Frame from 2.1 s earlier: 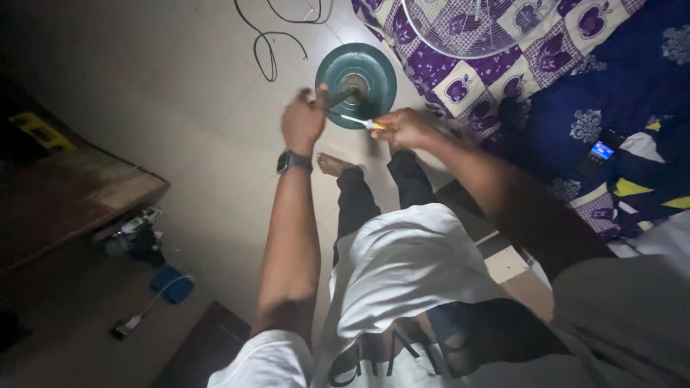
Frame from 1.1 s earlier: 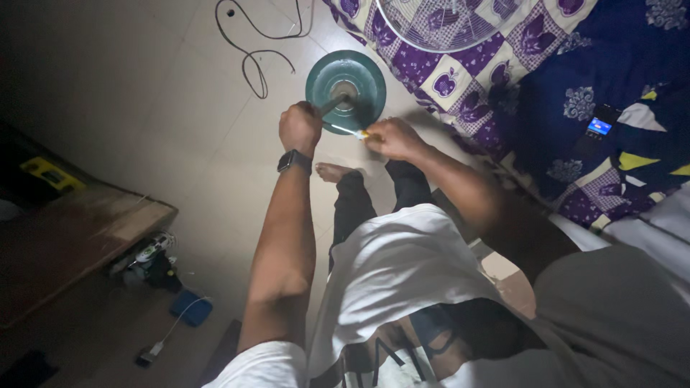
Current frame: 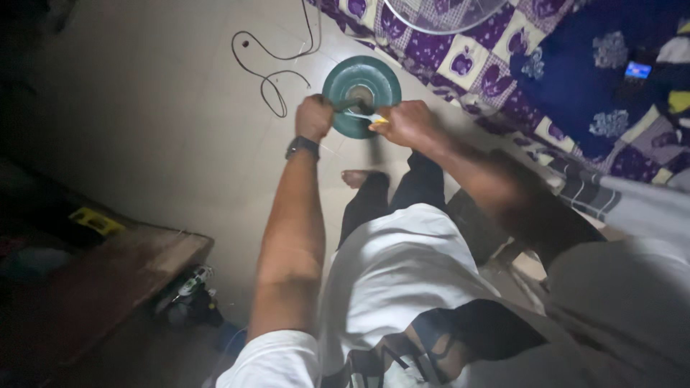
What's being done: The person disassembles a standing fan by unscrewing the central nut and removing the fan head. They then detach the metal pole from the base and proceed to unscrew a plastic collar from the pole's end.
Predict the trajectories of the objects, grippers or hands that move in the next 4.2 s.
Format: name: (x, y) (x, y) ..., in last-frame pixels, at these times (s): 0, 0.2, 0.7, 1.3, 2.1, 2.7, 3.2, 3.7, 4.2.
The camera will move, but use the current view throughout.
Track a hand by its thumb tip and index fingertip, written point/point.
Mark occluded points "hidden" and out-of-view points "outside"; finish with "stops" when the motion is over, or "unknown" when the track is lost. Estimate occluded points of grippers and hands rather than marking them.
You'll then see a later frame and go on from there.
yellow-handled screwdriver: (376, 119) (357, 131) (329, 125) (332, 107) (343, 88) (339, 91) (342, 86) (343, 76) (340, 77)
fan stand pole with round green base: (354, 102) (343, 110) (320, 113) (321, 104) (328, 83) (324, 74) (326, 69) stops
left hand: (327, 98)/(328, 105) (307, 109)/(312, 113) (278, 118)/(289, 121) (284, 110)/(293, 115) (297, 96)/(301, 104) (291, 97)/(293, 97) (308, 105)/(306, 102) stops
right hand: (372, 129)/(379, 116) (351, 139)/(364, 130) (334, 135)/(332, 119) (342, 110)/(344, 106) (352, 91)/(367, 79) (349, 99)/(346, 82) (341, 93)/(356, 98) (350, 56)/(346, 70) (346, 70)/(358, 61)

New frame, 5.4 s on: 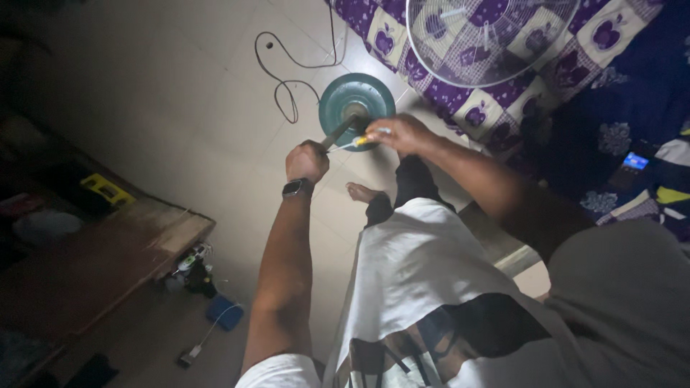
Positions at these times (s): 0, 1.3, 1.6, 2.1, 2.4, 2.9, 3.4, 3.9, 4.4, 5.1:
yellow-handled screwdriver: (359, 141) (353, 130) (351, 122) (354, 131) (363, 139) (367, 143) (353, 143) (359, 139) (361, 132) (361, 133)
fan stand pole with round green base: (349, 121) (330, 139) (326, 135) (329, 143) (329, 143) (335, 142) (335, 140) (340, 136) (341, 134) (346, 131)
right hand: (370, 138)/(368, 133) (363, 101)/(365, 117) (367, 113)/(365, 110) (369, 122)/(364, 109) (374, 123)/(383, 135) (373, 132)/(393, 143) (365, 145)/(363, 132) (372, 130)/(369, 126) (374, 119)/(371, 115) (373, 107)/(376, 109)

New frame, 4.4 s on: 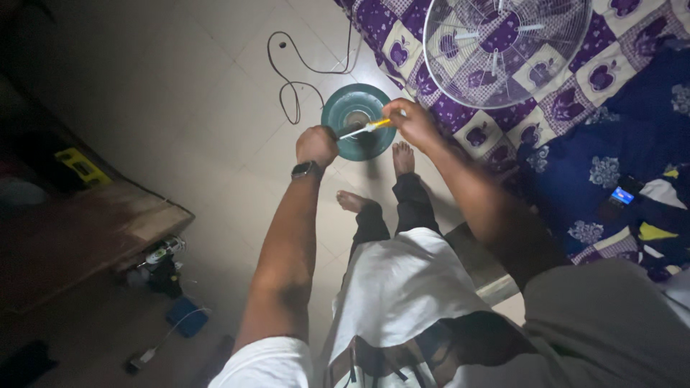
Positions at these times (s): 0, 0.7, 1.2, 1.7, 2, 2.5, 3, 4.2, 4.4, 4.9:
yellow-handled screwdriver: (372, 126) (372, 127) (375, 124) (379, 123) (384, 129) (437, 215) (444, 219) (363, 87) (365, 96) (340, 83)
fan stand pole with round green base: (353, 125) (357, 123) (347, 125) (338, 132) (333, 135) (334, 149) (330, 165) (339, 145) (336, 141) (328, 122)
left hand: (331, 140)/(334, 139) (335, 140)/(333, 140) (343, 140)/(335, 139) (343, 137)/(339, 134) (341, 131)/(340, 133) (342, 139)/(338, 135) (335, 138)/(337, 133) (303, 149)/(312, 156) (311, 156)/(316, 149) (310, 134)/(320, 145)
right hand: (387, 114)/(384, 111) (388, 102)/(389, 106) (388, 113)/(389, 111) (390, 112)/(396, 104) (405, 120)/(411, 115) (460, 230)/(468, 220) (465, 235)/(468, 227) (385, 60)/(381, 53) (383, 74)/(385, 64) (340, 49)/(344, 57)

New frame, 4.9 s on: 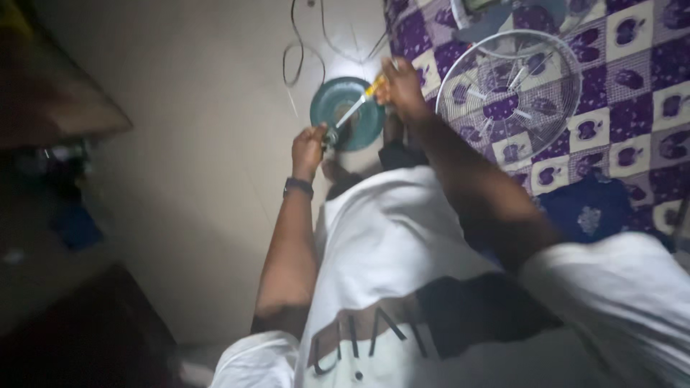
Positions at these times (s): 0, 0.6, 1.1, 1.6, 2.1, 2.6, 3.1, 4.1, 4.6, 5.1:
yellow-handled screwdriver: (370, 91) (345, 83) (343, 85) (341, 86) (343, 86) (343, 90) (343, 89) (331, 82) stops
fan stand pole with round green base: (343, 120) (347, 107) (348, 108) (346, 110) (345, 110) (344, 110) (344, 111) (344, 104) stops
right hand: (386, 63)/(384, 69) (345, 45)/(348, 47) (341, 52)/(346, 53) (337, 52)/(343, 51) (338, 52)/(343, 52) (341, 54)/(346, 55) (340, 52)/(345, 53) (316, 61)/(335, 59) (316, 59)/(328, 63) (322, 61)/(325, 55)

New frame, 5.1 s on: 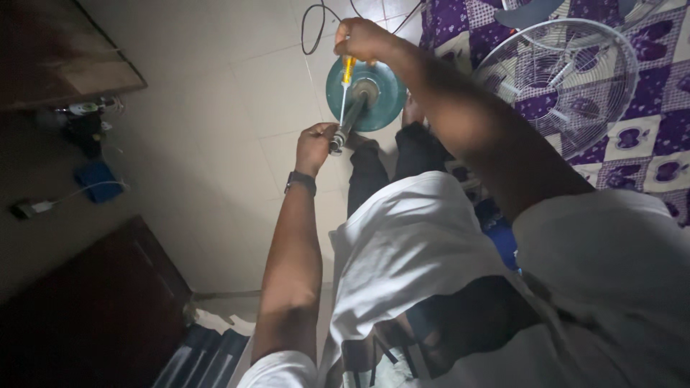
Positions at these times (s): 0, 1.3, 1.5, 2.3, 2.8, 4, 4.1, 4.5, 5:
right hand: (337, 53)/(340, 44) (327, 49)/(334, 32) (330, 47)/(331, 32) (330, 41)/(330, 28) (329, 44)/(332, 32) (336, 46)/(341, 32) (341, 45)/(340, 30) (339, 37)/(345, 37) (344, 30)/(338, 28)

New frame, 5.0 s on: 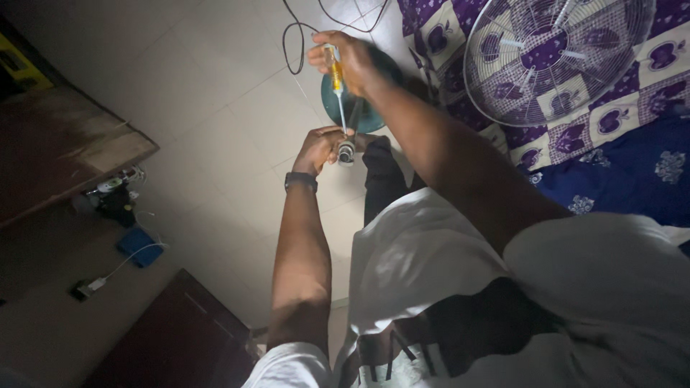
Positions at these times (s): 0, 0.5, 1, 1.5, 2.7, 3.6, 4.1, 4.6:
yellow-handled screwdriver: (337, 83) (348, 82) (387, 57) (402, 67) (396, 78) hidden hidden hidden
fan stand pole with round green base: (357, 109) (356, 111) (359, 108) (364, 109) (374, 122) (385, 175) (374, 209) (369, 232)
left hand: (343, 137)/(350, 133) (346, 136)/(346, 134) (348, 135)/(342, 136) (356, 131)/(345, 155) (355, 152)/(341, 157) (360, 195)/(330, 194) (350, 207)/(320, 212) (355, 241)/(320, 224)
right hand: (324, 37)/(317, 37) (342, 42)/(339, 35) (392, 3)/outside (391, 20)/(390, 7) (373, 41)/(371, 28) (350, 179)/(336, 168) (345, 184)/(328, 176) (345, 192)/(331, 181)

